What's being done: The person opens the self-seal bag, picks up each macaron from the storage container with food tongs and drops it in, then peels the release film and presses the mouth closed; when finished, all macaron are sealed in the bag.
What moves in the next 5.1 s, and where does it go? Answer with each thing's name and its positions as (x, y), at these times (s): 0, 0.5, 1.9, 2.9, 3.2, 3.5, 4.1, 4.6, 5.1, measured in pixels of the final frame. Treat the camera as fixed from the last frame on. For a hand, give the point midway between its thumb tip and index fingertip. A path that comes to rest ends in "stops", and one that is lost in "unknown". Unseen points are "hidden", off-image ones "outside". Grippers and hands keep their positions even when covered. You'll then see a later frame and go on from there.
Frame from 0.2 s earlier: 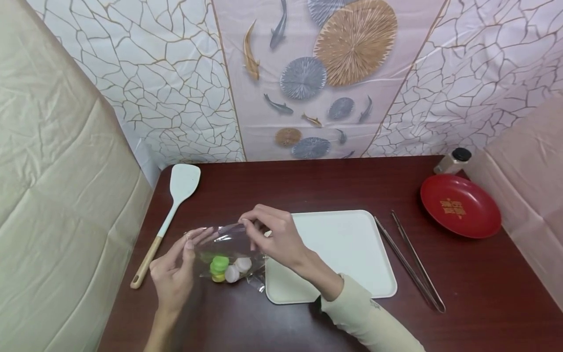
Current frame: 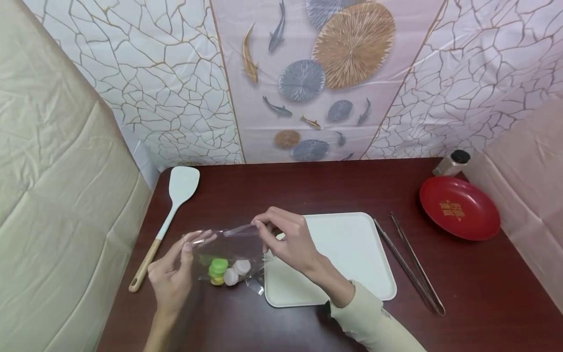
thin clear release film strip: (234, 231) (253, 232) (313, 243) (414, 272) (402, 275) stops
right hand: (261, 225) (295, 224) (385, 239) (420, 250) (403, 237) (398, 230) (309, 231) (266, 235) (267, 235)

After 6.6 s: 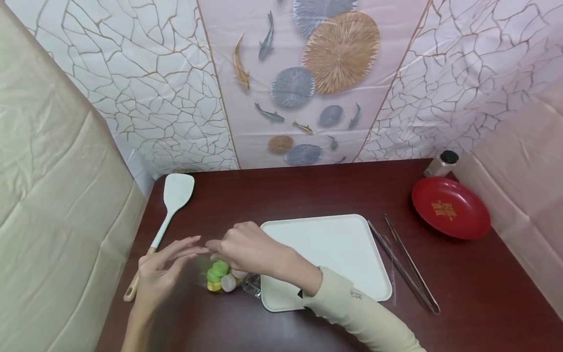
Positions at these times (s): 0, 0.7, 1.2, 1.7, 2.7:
clear self-seal bag with macarons: (225, 273) (225, 273) (223, 269) (223, 271) (214, 287)
left hand: (203, 245) (215, 251) (208, 250) (206, 253) (202, 252)
right hand: (220, 255) (213, 241) (244, 242) (258, 252) (250, 245)

